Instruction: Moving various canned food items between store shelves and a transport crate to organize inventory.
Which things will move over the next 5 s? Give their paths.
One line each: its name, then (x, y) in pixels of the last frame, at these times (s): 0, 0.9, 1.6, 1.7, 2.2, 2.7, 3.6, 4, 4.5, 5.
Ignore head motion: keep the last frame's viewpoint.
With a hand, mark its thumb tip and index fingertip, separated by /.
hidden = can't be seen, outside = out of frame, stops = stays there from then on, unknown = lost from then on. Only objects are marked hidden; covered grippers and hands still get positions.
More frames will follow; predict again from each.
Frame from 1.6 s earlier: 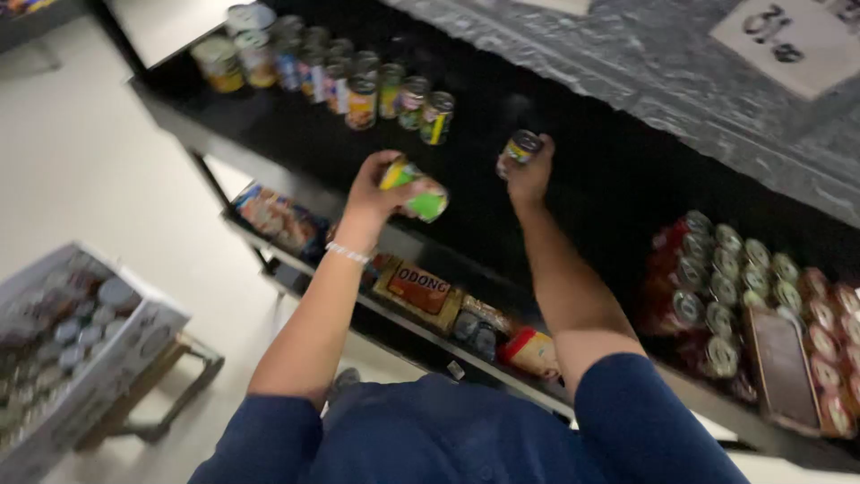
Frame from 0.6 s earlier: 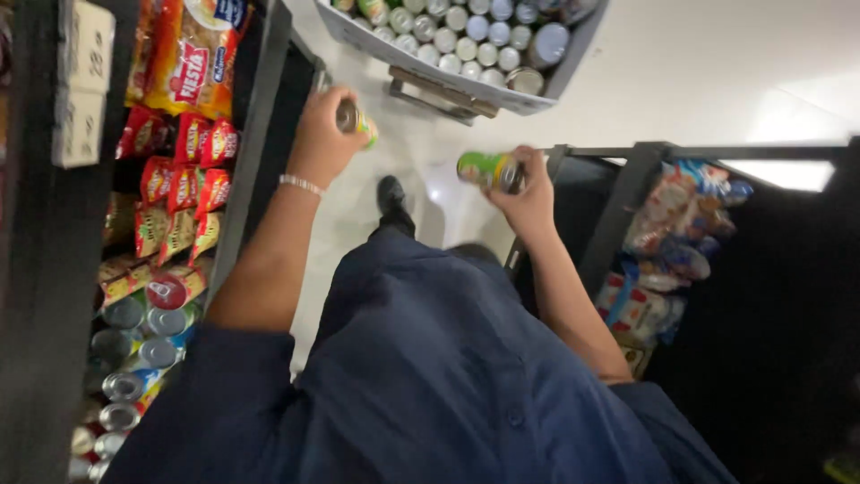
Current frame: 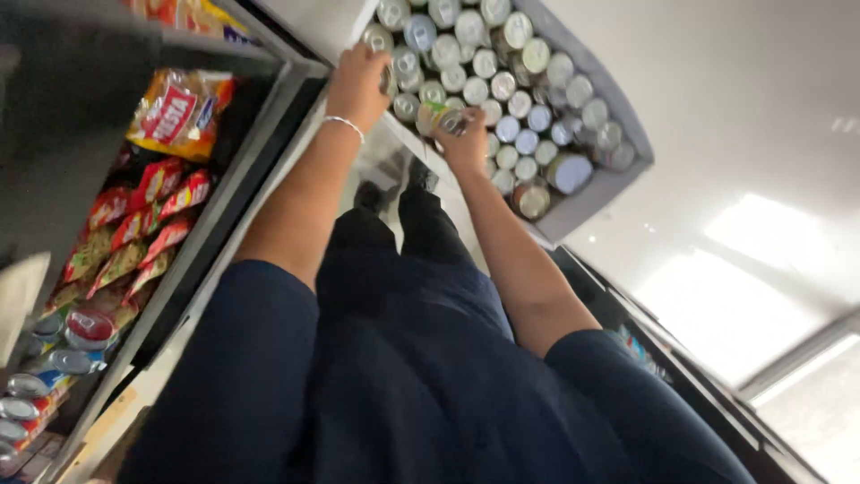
light green and yellow can: (443, 122) (398, 103) (398, 104) hidden hidden hidden hidden hidden hidden hidden
left hand: (387, 94)/(387, 56) (382, 88)/(380, 45) (382, 76)/(377, 65) (381, 91)/(376, 77) (489, 187)/(494, 166) outside outside outside outside outside
right hand: (433, 125)/(465, 108) (383, 106)/(410, 89) (396, 115)/(409, 96) (415, 123)/(414, 122) (550, 346)/(515, 311) outside outside outside outside outside

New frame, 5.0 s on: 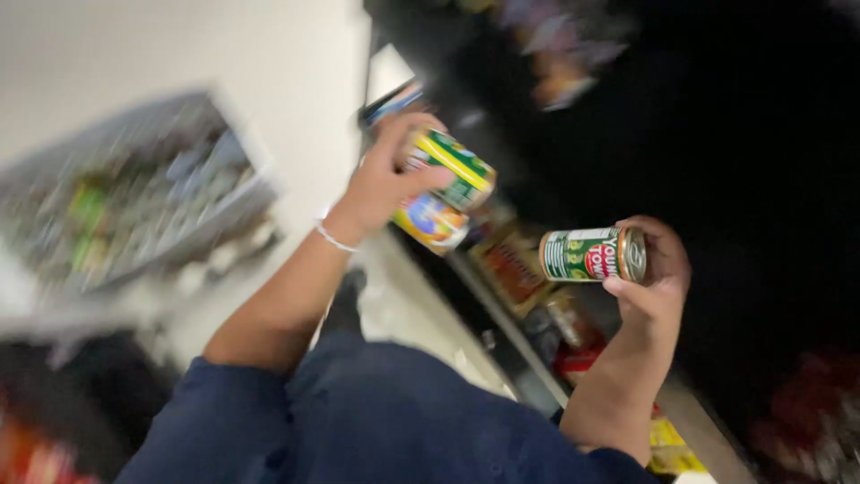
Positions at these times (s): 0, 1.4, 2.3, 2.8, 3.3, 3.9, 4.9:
green Young's Town can: (593, 255) (104, 200) hidden hidden hidden hidden hidden
dark green can with yellow stripe: (450, 168) (77, 240) hidden hidden hidden hidden hidden
blue 555 can: (605, 45) (605, 45) (605, 45) (605, 45) (605, 45) (605, 45) (618, 85)
left hand: (452, 189)/(444, 135) (86, 244)/(38, 234) outside outside outside (491, 124)/(472, 129) (565, 101)/(602, 67)
right hand: (610, 276)/(633, 224) (96, 207)/(116, 187) (140, 168)/(139, 178) (220, 237)/(218, 236) (329, 308)/(326, 299) (598, 275)/(566, 264) (622, 74)/(648, 51)

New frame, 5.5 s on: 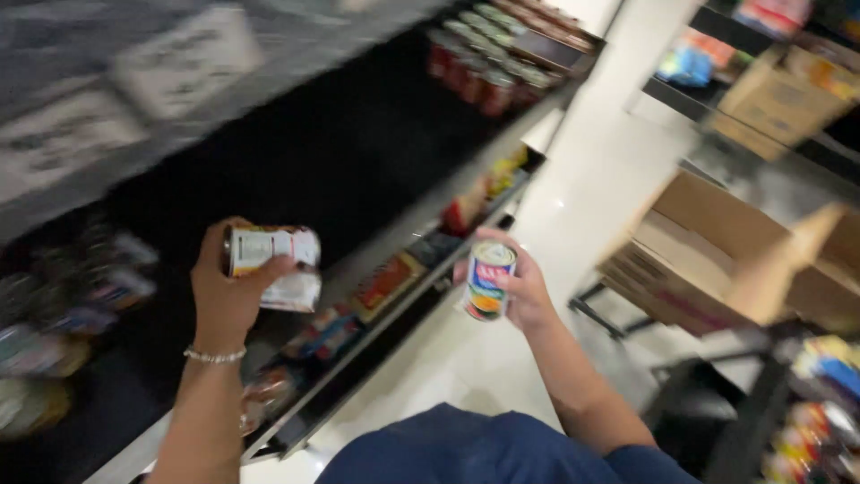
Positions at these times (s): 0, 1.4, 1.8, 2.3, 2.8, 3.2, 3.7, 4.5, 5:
orange and white can: (271, 250) (741, 379) outside outside outside outside hidden hidden hidden
blue and white can: (284, 290) (722, 355) outside outside hidden hidden hidden hidden hidden
blue 555 can: (489, 280) outside outside outside outside outside hidden hidden hidden
left hand: (285, 260)/(257, 225) (769, 363)/(745, 388) outside outside outside outside outside outside outside/(208, 458)
right hand: (494, 284)/(483, 231) (841, 457)/(822, 423) outside outside outside outside outside outside outside

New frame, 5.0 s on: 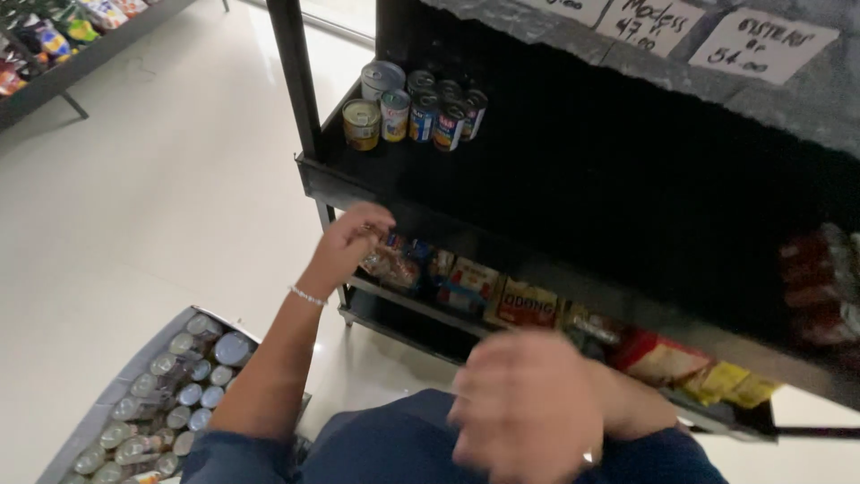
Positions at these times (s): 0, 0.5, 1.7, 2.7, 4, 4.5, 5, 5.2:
blue-labelled small can: (423, 117) (423, 117) (418, 134) (456, 139) outside (129, 472) hidden hidden
small can with dark blue label: (421, 85) hidden hidden (419, 150) outside hidden hidden hidden
blue and orange 555 can: (449, 126) (449, 126) (453, 117) (478, 136) (137, 411) (173, 410) (180, 421) (159, 444)
blue and orange 555 can: (472, 114) (472, 114) (451, 144) (473, 162) (151, 432) (185, 428) (192, 439) (173, 461)
left hand: (365, 243)/(387, 226) (431, 126)/(432, 78) (434, 141)/(452, 88) (447, 146)/(466, 120) outside (142, 459)/(140, 444) outside outside
right hand: (473, 455)/(459, 436) (469, 271)/(466, 255) (447, 139)/(463, 102) (471, 165)/(493, 110) (150, 415)/(120, 393) (176, 414)/(159, 391) (177, 426)/(169, 403) (160, 452)/(148, 429)

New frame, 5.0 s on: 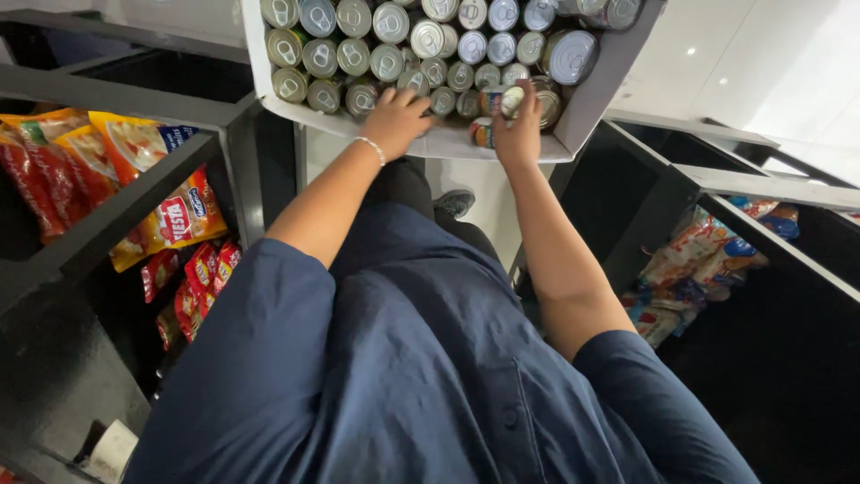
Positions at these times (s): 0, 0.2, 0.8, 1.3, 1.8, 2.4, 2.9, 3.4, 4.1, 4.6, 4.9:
blue and orange 555 can: (501, 102) (474, 92) (468, 66) (462, 34) hidden hidden hidden hidden hidden hidden hidden
blue and orange 555 can: (485, 133) (461, 128) (454, 111) (383, 108) (376, 104) hidden hidden hidden hidden hidden hidden
left hand: (417, 128)/(429, 124) (404, 137)/(407, 131) (431, 102)/(429, 97) (367, 106)/(378, 76) (371, 115)/(374, 87) (385, 123)/(380, 111) (654, 377)/(646, 365) outside outside outside outside
right hand: (497, 105)/(524, 78) (467, 101)/(492, 69) (463, 92)/(485, 54) (464, 17)/outside (424, 97)/(414, 99) (478, 108)/(457, 102) (638, 402)/(617, 363) outside outside outside outside

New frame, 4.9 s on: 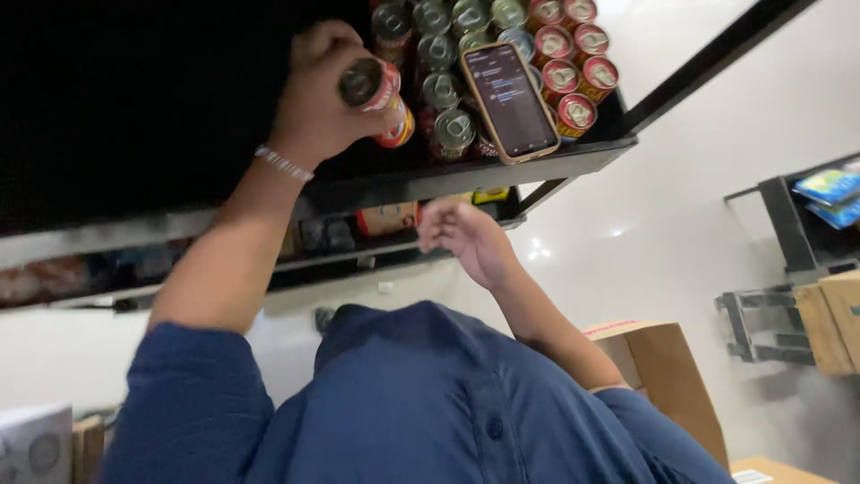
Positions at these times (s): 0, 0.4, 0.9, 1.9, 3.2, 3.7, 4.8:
red and yellow can: (370, 85) (452, 252) (485, 238) (483, 224) outside outside outside
red and yellow can: (392, 124) (456, 219) (505, 290) (504, 273) outside outside outside
red pull-tab can: (451, 134) (451, 134) (451, 134) (452, 142) outside outside hidden
red pull-tab can: (439, 94) (439, 94) (437, 96) (434, 100) outside outside hidden
left hand: (391, 131)/(374, 84) (471, 285)/(463, 227) (474, 173)/(451, 71) (460, 170)/(452, 118) outside outside outside
right hand: (464, 208)/(431, 219) (469, 193)/(418, 206) (495, 230)/(455, 245) (495, 215)/(459, 230) outside outside outside

